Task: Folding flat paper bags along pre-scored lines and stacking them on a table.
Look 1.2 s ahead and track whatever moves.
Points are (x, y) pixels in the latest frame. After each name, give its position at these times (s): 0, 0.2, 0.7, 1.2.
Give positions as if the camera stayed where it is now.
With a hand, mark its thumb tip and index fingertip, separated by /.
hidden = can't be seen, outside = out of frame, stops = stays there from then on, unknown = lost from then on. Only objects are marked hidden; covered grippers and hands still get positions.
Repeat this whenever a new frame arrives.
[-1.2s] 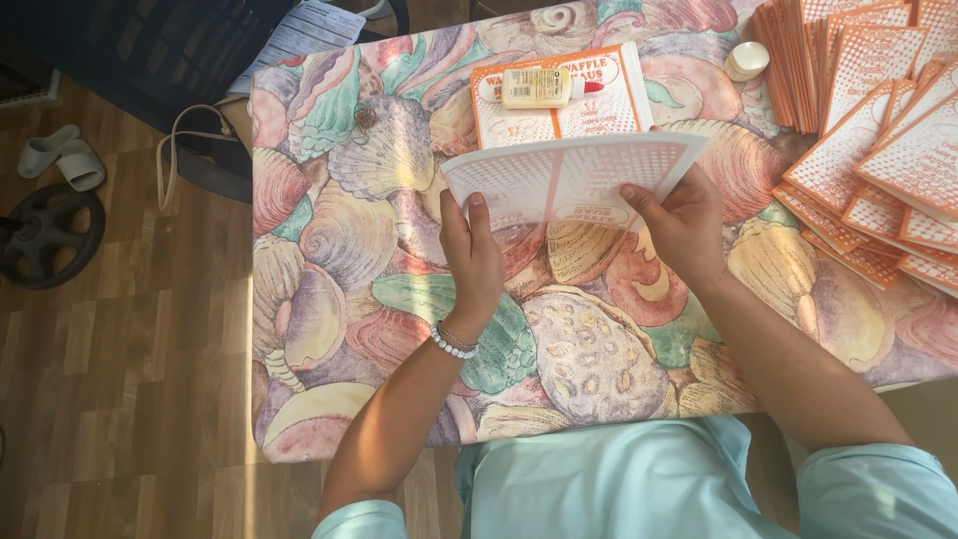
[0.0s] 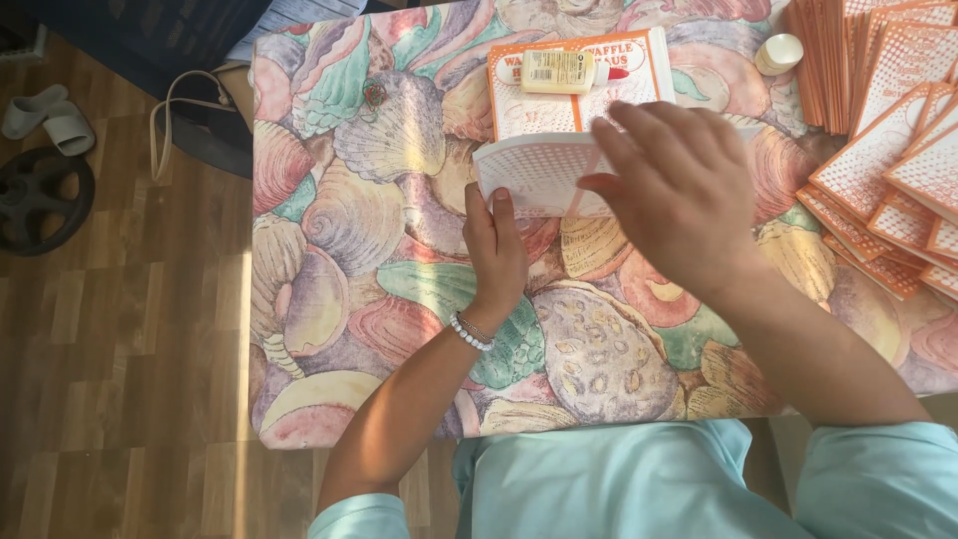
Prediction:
white paper bag sheets with orange print: (596, 175) (594, 179) (611, 298) (601, 286)
left hand: (499, 193)/(507, 203) (499, 198)/(506, 207) (506, 240)/(498, 215) (517, 218)/(523, 221)
right hand: (581, 172)/(605, 125) (571, 143)/(585, 131) (582, 210)/(583, 211) (573, 216)/(566, 213)

